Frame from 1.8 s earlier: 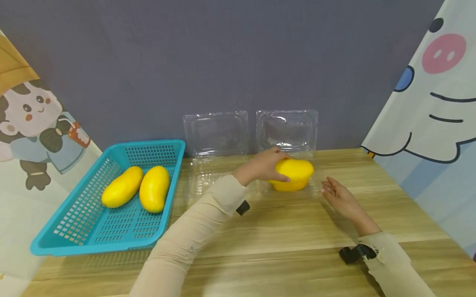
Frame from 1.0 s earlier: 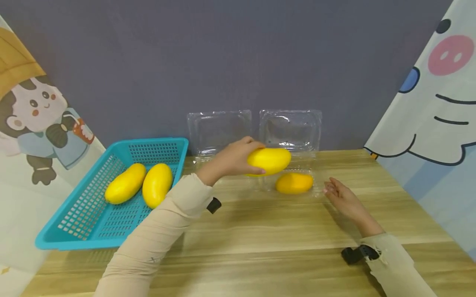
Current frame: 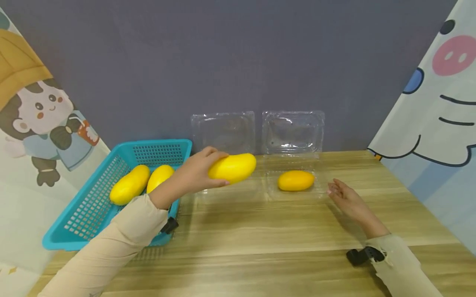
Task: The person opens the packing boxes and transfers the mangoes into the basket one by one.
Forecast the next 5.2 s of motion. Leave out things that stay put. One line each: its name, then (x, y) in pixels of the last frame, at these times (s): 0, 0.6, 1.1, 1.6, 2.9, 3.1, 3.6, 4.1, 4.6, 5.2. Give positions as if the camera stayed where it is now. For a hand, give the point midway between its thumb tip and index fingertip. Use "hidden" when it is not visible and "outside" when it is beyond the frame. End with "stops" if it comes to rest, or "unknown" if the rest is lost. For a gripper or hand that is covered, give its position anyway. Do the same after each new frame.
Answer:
large yellow mango: (232, 168) (197, 174) (174, 177) (162, 181) (135, 200) (141, 202) (145, 204) (142, 213) (141, 217) (142, 218)
left hand: (230, 170) (202, 176) (183, 179) (166, 185) (133, 202) (139, 205) (143, 209) (140, 219) (141, 220) (142, 223)

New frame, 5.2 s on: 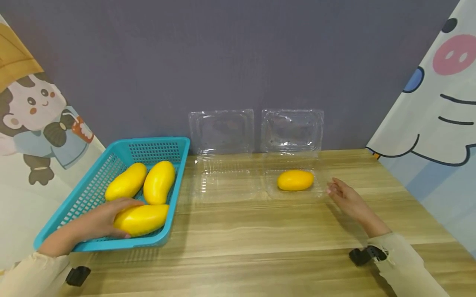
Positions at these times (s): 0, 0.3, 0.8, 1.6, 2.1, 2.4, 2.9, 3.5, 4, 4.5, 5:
left hand: (139, 224) (137, 223) (129, 223) (145, 204) (165, 193) (178, 190) (197, 185) (216, 183) (231, 179) (245, 175) (257, 172)

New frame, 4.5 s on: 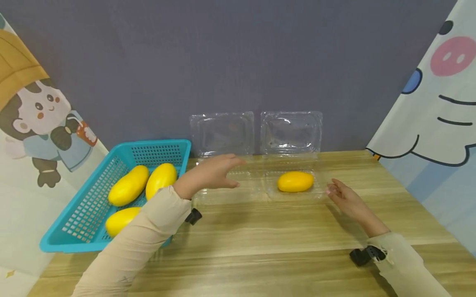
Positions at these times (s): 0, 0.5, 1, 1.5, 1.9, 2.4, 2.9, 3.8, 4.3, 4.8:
left hand: (245, 176) (257, 173) (270, 173) (283, 170) (293, 172) (295, 173) (305, 177) (304, 180) (303, 180) (301, 174)

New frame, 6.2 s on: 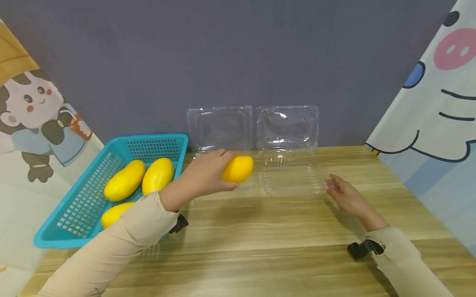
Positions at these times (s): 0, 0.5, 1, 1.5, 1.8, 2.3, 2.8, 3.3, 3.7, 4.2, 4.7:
small orange-yellow mango: (237, 169) (212, 173) (190, 173) (172, 171) (165, 170) (150, 178) (143, 184) (137, 188) (138, 192) (140, 195) (142, 196)
left hand: (241, 171) (216, 174) (194, 176) (175, 173) (168, 172) (151, 180) (142, 187) (136, 191) (138, 195) (142, 197) (144, 198)

